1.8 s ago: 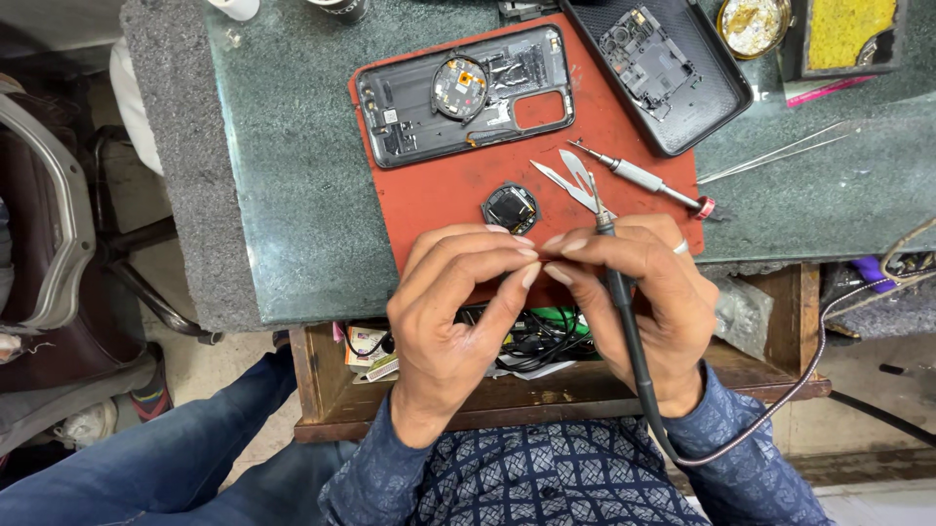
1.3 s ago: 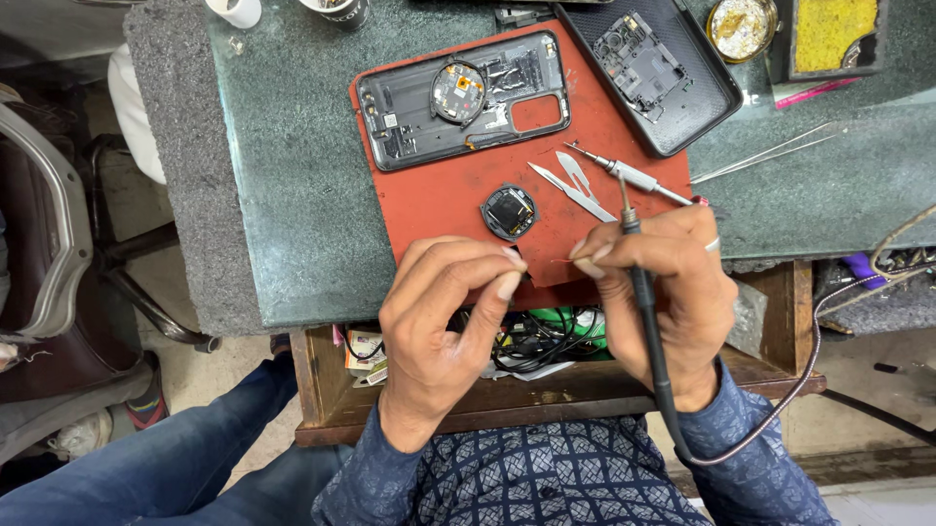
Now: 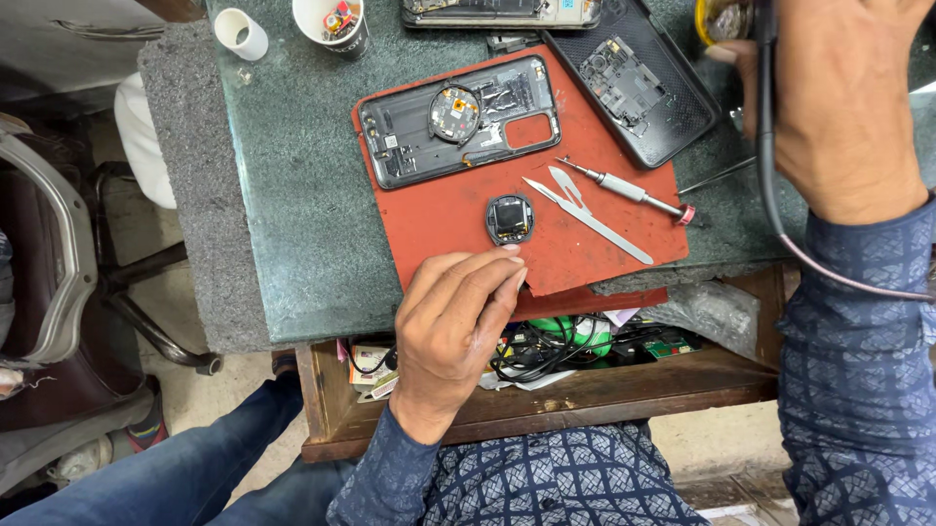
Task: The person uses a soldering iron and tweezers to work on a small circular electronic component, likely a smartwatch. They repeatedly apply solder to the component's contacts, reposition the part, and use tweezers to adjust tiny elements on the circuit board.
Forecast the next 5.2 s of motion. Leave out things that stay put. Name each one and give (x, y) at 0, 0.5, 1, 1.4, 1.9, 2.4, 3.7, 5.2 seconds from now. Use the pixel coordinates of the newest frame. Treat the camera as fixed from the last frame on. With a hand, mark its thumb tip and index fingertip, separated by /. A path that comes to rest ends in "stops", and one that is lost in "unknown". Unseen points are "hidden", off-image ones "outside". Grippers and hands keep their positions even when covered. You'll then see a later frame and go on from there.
black soldering iron: (766, 73) (607, 315) (701, 321) (675, 298) (657, 292) (648, 291) (631, 293) (655, 305)
round tin of solder flux: (722, 18) (548, 256) (549, 244) stops
left hand: (516, 277)/(513, 262) (492, 276)/(484, 260) (541, 255)/(539, 236) (538, 225)/(530, 209) (526, 216)/(518, 200) (520, 211)/(511, 197) (498, 211)/(489, 193) (536, 289)/(535, 268)
right hand: (742, 93)/(742, 53) (558, 294)/(544, 244) (635, 258)/(637, 231) (596, 242)/(608, 224) (566, 239)/(583, 221) (558, 236)/(571, 218) (544, 236)/(557, 217) (569, 277)/(599, 257)

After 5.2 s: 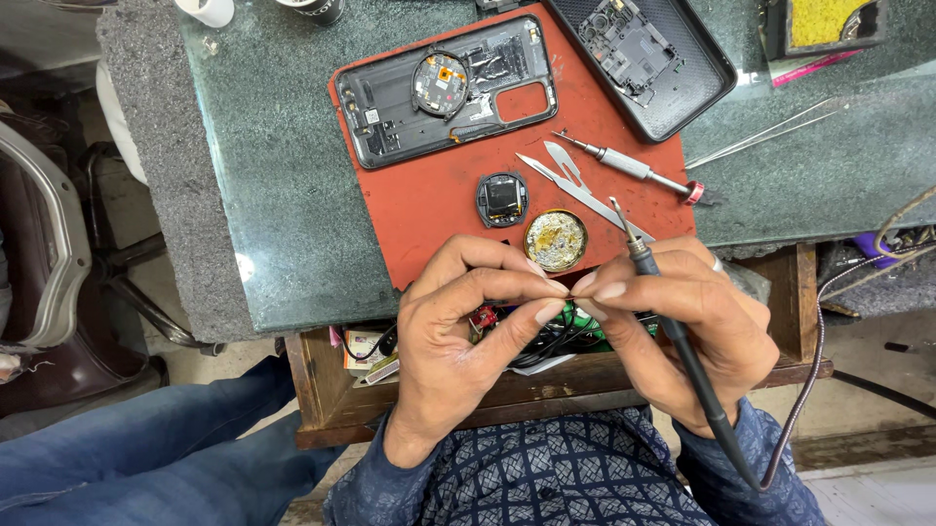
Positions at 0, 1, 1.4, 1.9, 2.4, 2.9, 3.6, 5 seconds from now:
black soldering iron: (676, 333) (630, 336) (636, 325) (657, 288) (654, 270) (646, 260) (637, 244) (630, 231)
left hand: (552, 310)/(550, 289) (519, 313)/(511, 297) (502, 260)/(496, 247) (494, 240)/(492, 225) (485, 228)/(479, 212) (478, 219)/(472, 202) (468, 207)/(461, 189) (459, 194)/(450, 178)
right hand: (586, 299)/(619, 283) (551, 310)/(582, 292) (589, 285)/(603, 238) (567, 241)/(581, 212) (549, 226)/(564, 208) (535, 213)/(552, 201) (525, 201)/(539, 187) (522, 189)/(538, 175)

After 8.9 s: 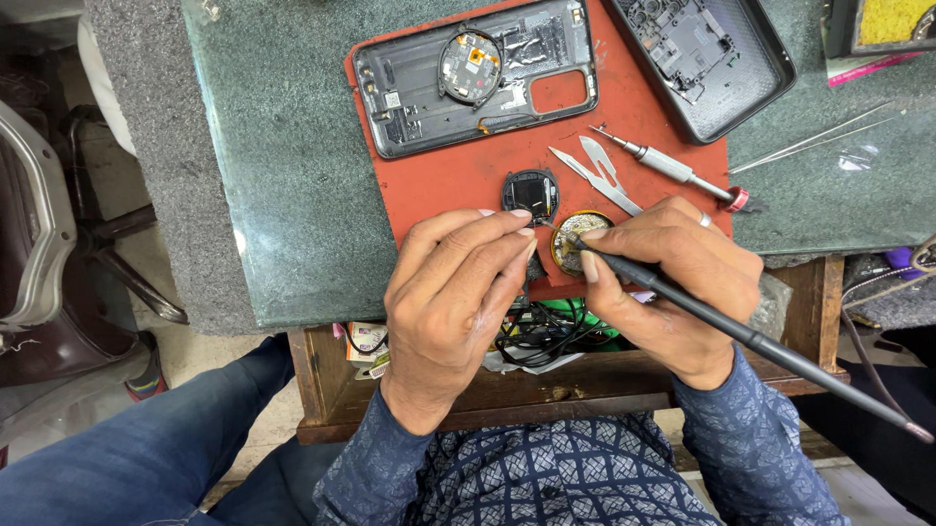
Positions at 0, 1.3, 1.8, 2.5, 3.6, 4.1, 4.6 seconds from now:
black soldering iron: (714, 317) (712, 321) (768, 307) (682, 379) (672, 348) (650, 333) (652, 333)
left hand: (526, 256)/(525, 234) (518, 253)/(516, 235) (508, 264)/(504, 247) (523, 279)/(519, 266) (519, 274)/(517, 257) (507, 266)/(504, 246) (509, 264)/(507, 243)
right hand: (585, 249)/(608, 241) (587, 254)/(611, 246) (679, 257)/(687, 281) (608, 305)/(624, 297) (584, 282)/(614, 277) (561, 270)/(592, 266) (560, 271)/(591, 264)

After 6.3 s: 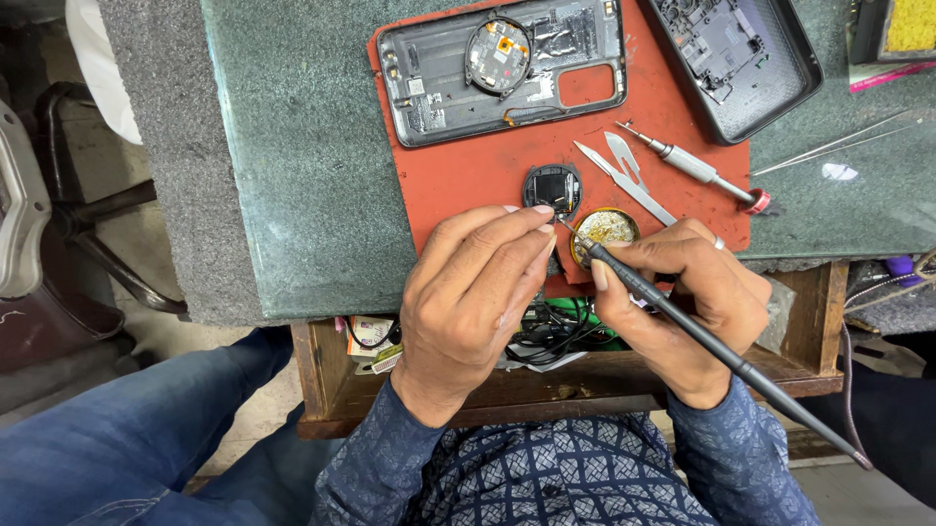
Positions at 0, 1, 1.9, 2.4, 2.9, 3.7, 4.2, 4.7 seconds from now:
black soldering iron: (695, 330) (712, 321) (721, 343) (877, 322) (886, 319) (839, 440) (779, 409) (778, 403)
metal tweezers: (834, 143) (834, 143) (834, 143) (834, 143) (908, 197) (474, 332) (496, 308) (502, 301)
right hand: (596, 262)/(628, 249) (622, 251)/(654, 240) (647, 273)/(670, 262) (836, 258)/(840, 245) (896, 266)/(892, 262) (778, 382)/(802, 367) (722, 341)/(739, 349) (720, 339)/(738, 344)

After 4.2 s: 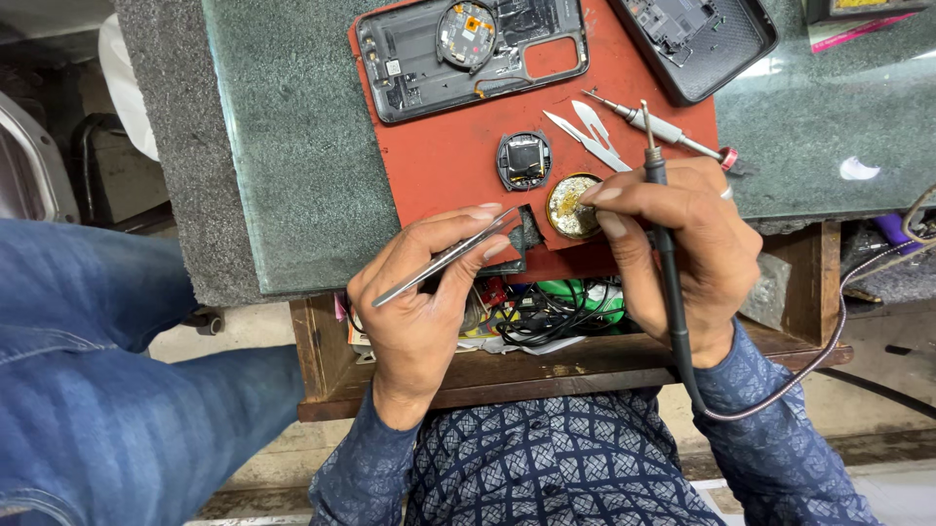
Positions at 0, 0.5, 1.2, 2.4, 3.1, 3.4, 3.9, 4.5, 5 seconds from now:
black soldering iron: (667, 263) (670, 261) (657, 264) (605, 247) (600, 240) (601, 241) (633, 227) (606, 247) (639, 227)
metal tweezers: (443, 257) (450, 250) (447, 232) (458, 218) stops
left hand: (498, 239)/(483, 215) (501, 227)/(492, 210) (498, 213)/(491, 198) (509, 194)/(497, 172) (505, 196)/(491, 175) (502, 192)/(491, 174) (508, 188)/(496, 169) (511, 188)/(498, 173) (511, 182)/(495, 166)
right hand: (608, 201)/(617, 197) (610, 203)/(619, 196) (596, 203)/(602, 196) (549, 195)/(554, 184) (548, 188)/(550, 176) (548, 186)/(550, 178) (589, 168)/(579, 150) (555, 185)/(555, 173) (588, 180)/(591, 138)

